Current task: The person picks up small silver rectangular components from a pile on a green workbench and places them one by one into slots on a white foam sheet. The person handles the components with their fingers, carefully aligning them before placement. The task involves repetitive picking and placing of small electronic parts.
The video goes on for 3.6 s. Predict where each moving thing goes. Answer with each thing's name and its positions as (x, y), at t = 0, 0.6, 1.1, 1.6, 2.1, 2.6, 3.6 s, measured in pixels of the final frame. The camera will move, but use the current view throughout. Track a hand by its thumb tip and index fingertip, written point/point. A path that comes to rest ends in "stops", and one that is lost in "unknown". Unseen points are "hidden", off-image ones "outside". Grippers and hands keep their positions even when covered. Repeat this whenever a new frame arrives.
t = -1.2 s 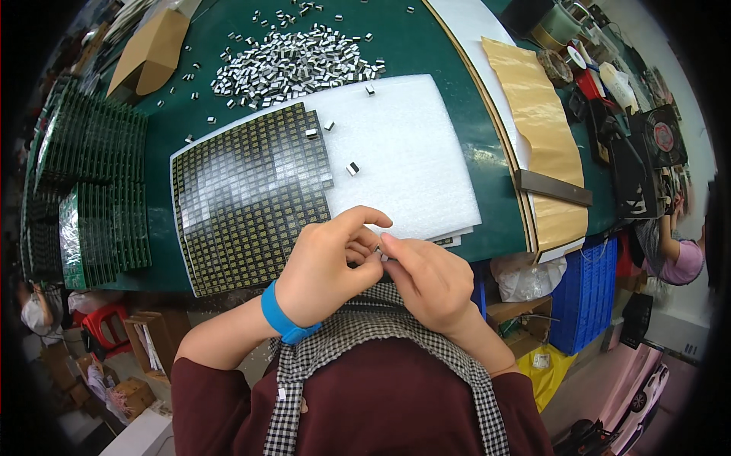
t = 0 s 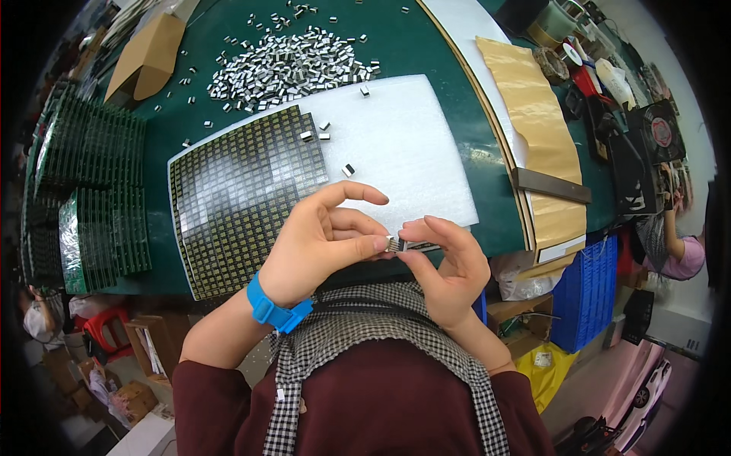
small silver rectangular component: (348, 171) (348, 171) (348, 171) (348, 171) (348, 171) (344, 107) hidden
left hand: (383, 240)/(381, 201) (390, 240)/(388, 204) (374, 243)/(381, 215) (323, 135)/(327, 122) (289, 97)/(294, 84) (193, 131)/(184, 122) (196, 63)/(177, 55)
right hand: (400, 251)/(419, 216) (399, 255)/(423, 213) (393, 259)/(394, 229) (358, 157)/(348, 146) (346, 147)/(343, 126) (326, 98)/(322, 95) outside

